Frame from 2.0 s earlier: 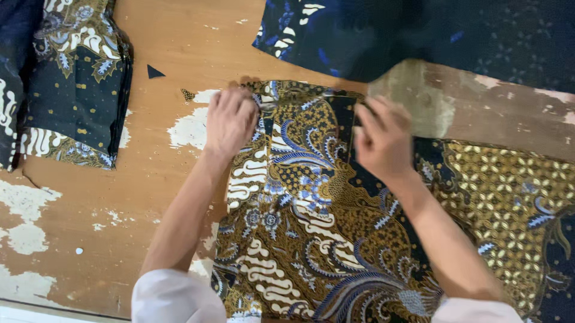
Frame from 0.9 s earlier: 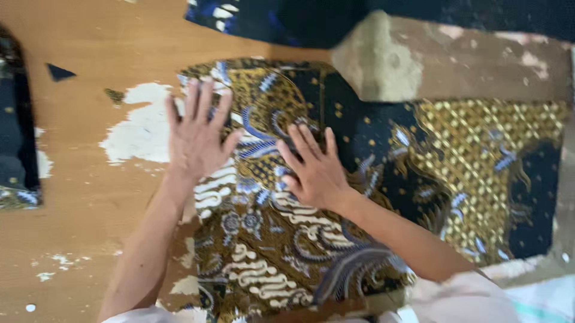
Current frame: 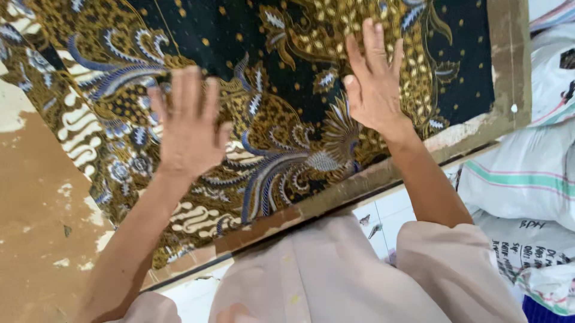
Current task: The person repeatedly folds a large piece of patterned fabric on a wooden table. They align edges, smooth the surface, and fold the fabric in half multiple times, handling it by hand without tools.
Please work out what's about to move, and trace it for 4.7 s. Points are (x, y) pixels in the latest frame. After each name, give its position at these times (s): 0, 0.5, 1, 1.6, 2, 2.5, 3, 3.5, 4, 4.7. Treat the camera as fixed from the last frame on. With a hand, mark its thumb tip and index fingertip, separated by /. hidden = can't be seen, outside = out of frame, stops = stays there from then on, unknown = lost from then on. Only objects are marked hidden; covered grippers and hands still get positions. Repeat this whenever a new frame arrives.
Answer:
gold and navy batik fabric panel: (261, 103) (280, 93) (294, 77) (291, 100) (275, 89) (274, 92) (276, 94) (266, 98) (267, 113) (306, 80)
left hand: (235, 126)/(219, 82) (327, 147)/(325, 103) (316, 122)/(310, 87) (284, 83)/(274, 66) (184, 65)/(136, 34) (263, 41)/outside (281, 36)/outside (165, 56)/(118, 9) (185, 65)/(141, 22) (351, 88)/(349, 43)
right hand: (345, 78)/(345, 44) (345, 100)/(347, 66) (341, 124)/(338, 100) (342, 52)/(332, 35) outside (283, 51)/(273, 1) (316, 45)/(311, 1) outside outside (525, 23)/outside

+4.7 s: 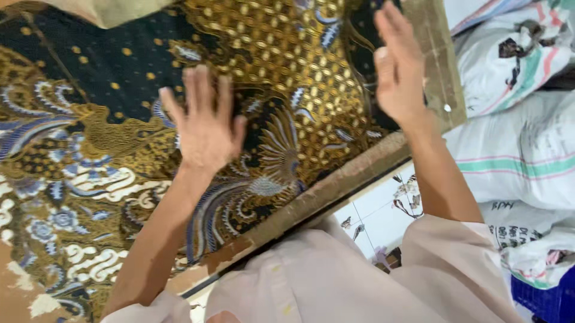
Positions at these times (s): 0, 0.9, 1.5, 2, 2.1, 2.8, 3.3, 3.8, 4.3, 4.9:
gold and navy batik fabric panel: (189, 126) (245, 123) (244, 149) (245, 162) (244, 165) (242, 176) stops
left hand: (248, 119)/(233, 79) (361, 86)/(351, 51) (316, 179)/(305, 166) (320, 185)/(317, 182) (316, 184)/(314, 182) (293, 207)/(292, 194) (300, 205)/(298, 191) (296, 204)/(295, 190) (293, 205)/(293, 190) (308, 199)/(309, 183)
right hand: (379, 47)/(376, 16) (374, 53)/(368, 23) (336, 168)/(341, 160) (335, 166)/(338, 159) (338, 170)/(337, 160) (343, 163)/(336, 161) (341, 165)/(335, 164) (344, 157)/(336, 158) (344, 156)/(336, 155) (342, 166)/(337, 165)

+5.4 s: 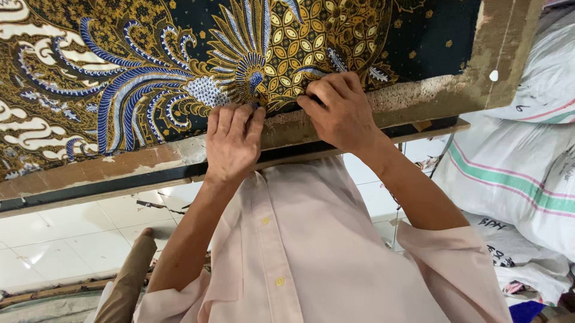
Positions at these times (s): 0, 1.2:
left hand: (254, 126)/(260, 107) (267, 114)/(274, 101)
right hand: (307, 107)/(301, 101) (322, 99)/(315, 94)

